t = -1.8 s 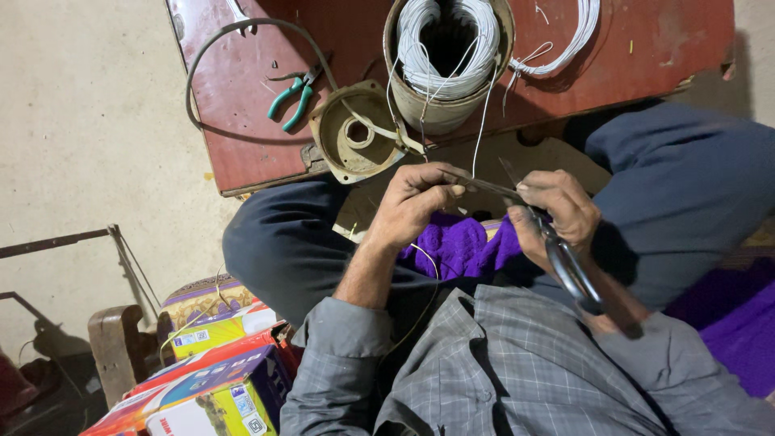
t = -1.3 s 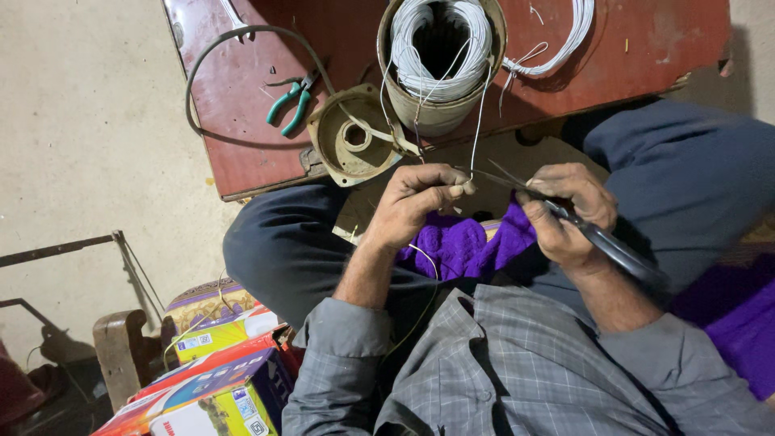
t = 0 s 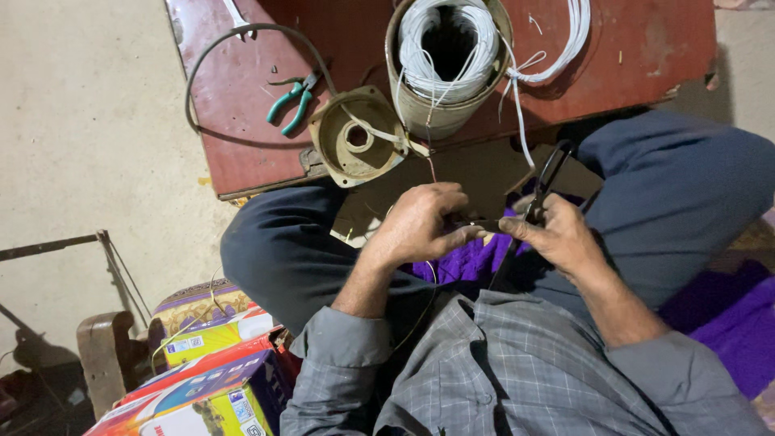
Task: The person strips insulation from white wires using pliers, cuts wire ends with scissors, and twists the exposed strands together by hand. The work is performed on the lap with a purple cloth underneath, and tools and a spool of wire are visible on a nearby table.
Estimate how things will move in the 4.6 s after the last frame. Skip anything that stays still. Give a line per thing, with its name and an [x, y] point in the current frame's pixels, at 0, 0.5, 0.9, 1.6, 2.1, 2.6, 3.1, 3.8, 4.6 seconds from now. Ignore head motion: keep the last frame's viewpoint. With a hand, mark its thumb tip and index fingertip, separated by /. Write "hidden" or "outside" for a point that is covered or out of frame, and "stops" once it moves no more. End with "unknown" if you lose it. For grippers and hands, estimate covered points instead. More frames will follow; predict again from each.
large black-handled scissors: [528, 216] [519, 208] [523, 207] [544, 143] [542, 130] [568, 133] [532, 190] [524, 248] [559, 223]
cable lead with stripped red end: [454, 216] [458, 222] [463, 198] [458, 188] [462, 184] [463, 187] [478, 176] [476, 173] [464, 165]
left hand: [473, 237]/[459, 217] [478, 239]/[462, 219] [469, 229]/[469, 188] [450, 197]/[456, 182] [453, 192]/[454, 178] [454, 191]/[452, 183] [467, 183]/[471, 167] [463, 182]/[466, 165] [454, 174]/[448, 164]
right hand: [504, 224]/[523, 212] [489, 241]/[485, 218] [497, 223]/[495, 207] [473, 190]/[507, 179] [490, 166]/[511, 173] [483, 195]/[533, 172] [477, 180]/[502, 189] [476, 181]/[494, 190] [560, 163]/[533, 190]

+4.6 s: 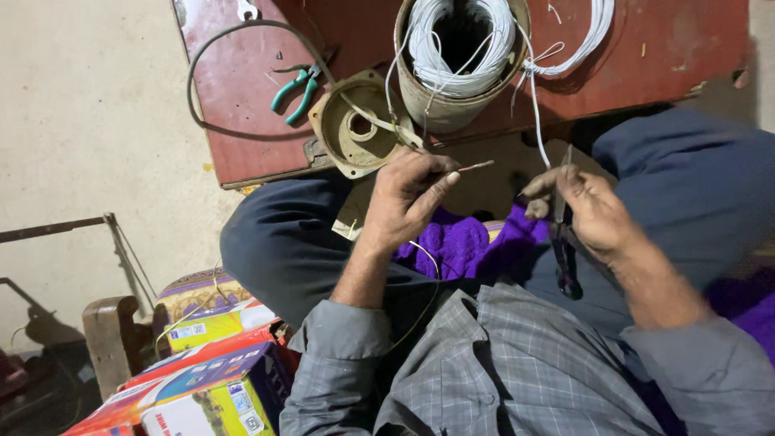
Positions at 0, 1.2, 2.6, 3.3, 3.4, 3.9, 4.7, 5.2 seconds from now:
large black-handled scissors: [564, 230] [464, 248] [484, 216] [475, 220] [474, 211] [509, 196] [532, 187] [471, 210]
cable lead with stripped red end: [467, 168] [476, 172] [484, 164] [473, 163] [474, 162] [455, 161] [459, 167] [468, 163]
left hand: [455, 178]/[450, 168] [461, 188]/[459, 173] [463, 178]/[468, 165] [462, 172]/[453, 166] [461, 172]/[453, 169] [444, 169]/[438, 171] [447, 173]/[439, 177] [459, 171]/[455, 172]
right hand: [568, 168]/[538, 194] [484, 206]/[475, 191] [496, 168]/[489, 162] [482, 186]/[474, 161] [477, 179]/[470, 161] [525, 145]/[518, 136] [547, 141]/[542, 130] [481, 175]/[475, 158]

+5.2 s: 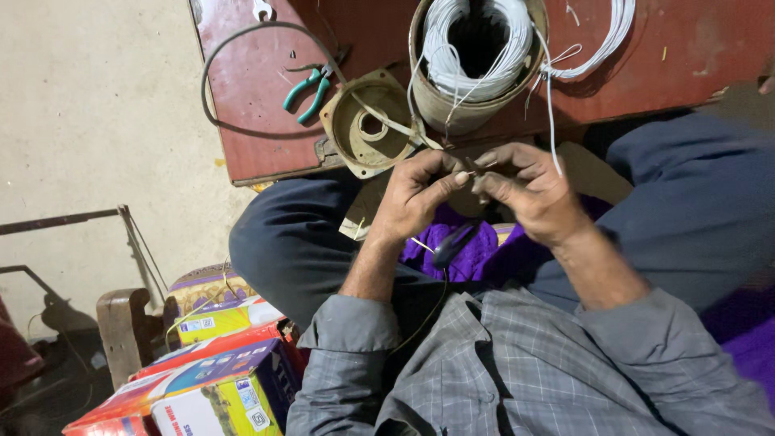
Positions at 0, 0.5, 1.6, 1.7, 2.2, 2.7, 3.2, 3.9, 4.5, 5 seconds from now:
large black-handled scissors: [475, 216] [540, 225] [568, 242] [565, 235] [544, 184] [616, 175] [580, 149] [590, 156] [613, 177] [576, 173]
cable lead with stripped red end: [472, 171] [478, 173] [490, 176] [488, 175] [484, 175] [476, 204] [466, 205] [473, 208] [464, 199] [482, 197]
left hand: [463, 178]/[459, 178] [459, 181]/[461, 171] [461, 189]/[472, 175] [457, 190]/[474, 171] [460, 185]/[469, 168] [453, 202]/[459, 192] [449, 199]/[443, 188] [457, 198]/[450, 187] [450, 194]/[450, 189] [464, 197]/[471, 183]
right hand: [485, 182]/[479, 166] [553, 180]/[549, 170] [538, 216]/[523, 202] [528, 198]/[515, 179] [478, 181]/[484, 152] [501, 208]/[528, 171] [485, 193]/[478, 182] [492, 191]/[491, 178] [502, 223]/[524, 203] [468, 205]/[493, 188]

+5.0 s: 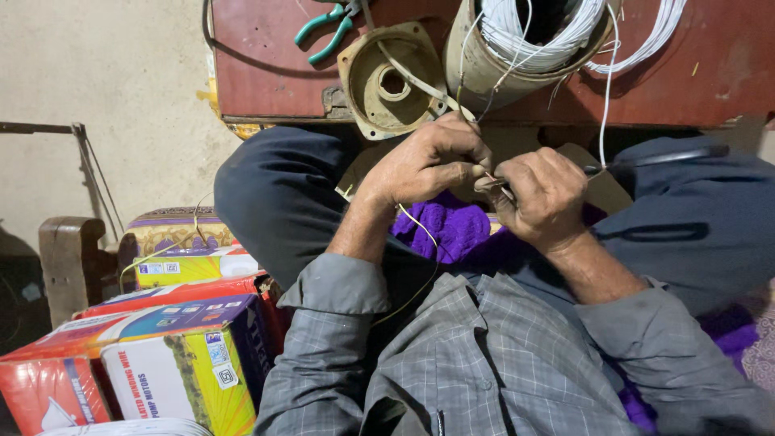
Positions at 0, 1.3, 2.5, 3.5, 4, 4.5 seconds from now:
large black-handled scissors: [599, 172] [632, 204] [610, 136] [601, 321] [557, 300] [530, 214]
cable lead with stripped red end: [494, 180] [501, 183] [480, 177] [492, 198] [479, 170] [497, 153]
left hand: [476, 177]/[485, 163] [472, 176]/[494, 164] [472, 171]/[468, 175] [455, 197]/[475, 186] [466, 178]/[466, 174] [482, 163]/[477, 163]
right hand: [477, 186]/[507, 173] [500, 202]/[541, 191] [491, 177]/[509, 163] [580, 368]/[576, 347] [539, 322]/[531, 297] [540, 195]/[534, 180]

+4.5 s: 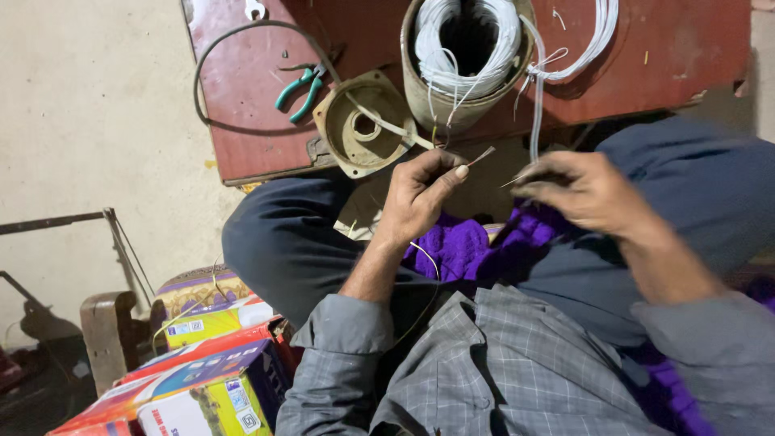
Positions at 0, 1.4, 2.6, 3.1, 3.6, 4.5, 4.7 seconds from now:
large black-handled scissors: [523, 212] [521, 192] [516, 215] [588, 160] [614, 113] [658, 32] [658, 32]
cable lead with stripped red end: [476, 160] [484, 155] [500, 158] [500, 162] [508, 149] [526, 121] [523, 137]
left hand: [463, 172]/[460, 173] [475, 158]/[472, 162] [478, 175]/[484, 157] [482, 175]/[482, 161] [490, 158]/[488, 149] [514, 127]/[516, 113] [506, 151]/[508, 133]
right hand: [529, 192]/[520, 179] [557, 131]/[559, 121] [520, 176]/[518, 152] [656, 100]/[669, 92] unknown

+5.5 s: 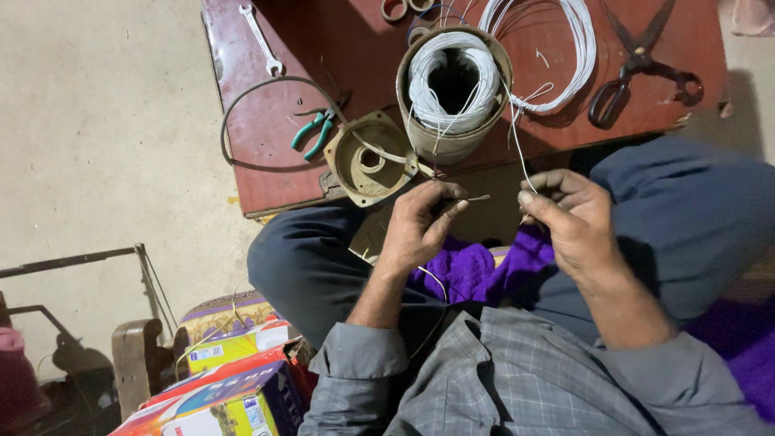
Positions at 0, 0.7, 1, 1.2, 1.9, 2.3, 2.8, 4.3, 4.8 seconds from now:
white winding lead wire: [521, 155] [501, 169] [493, 167] stops
cable lead with stripped red end: [471, 200] [486, 205] [488, 201] [486, 199] [485, 199] [484, 198] [479, 199] stops
left hand: [462, 206]/[457, 194] [474, 207]/[473, 196] [469, 210]/[475, 194] [474, 203]/[477, 190] [472, 201]/[483, 193] [472, 199]/[484, 193] [467, 202]/[478, 194] stops
right hand: [526, 196]/[527, 184] [501, 224]/[500, 209] [493, 221]/[495, 205] [490, 219]/[491, 203] [495, 204]/[491, 209] [508, 188]/[494, 206] [484, 198]/[491, 191] [489, 195]/[492, 197] [483, 209]/[499, 193]

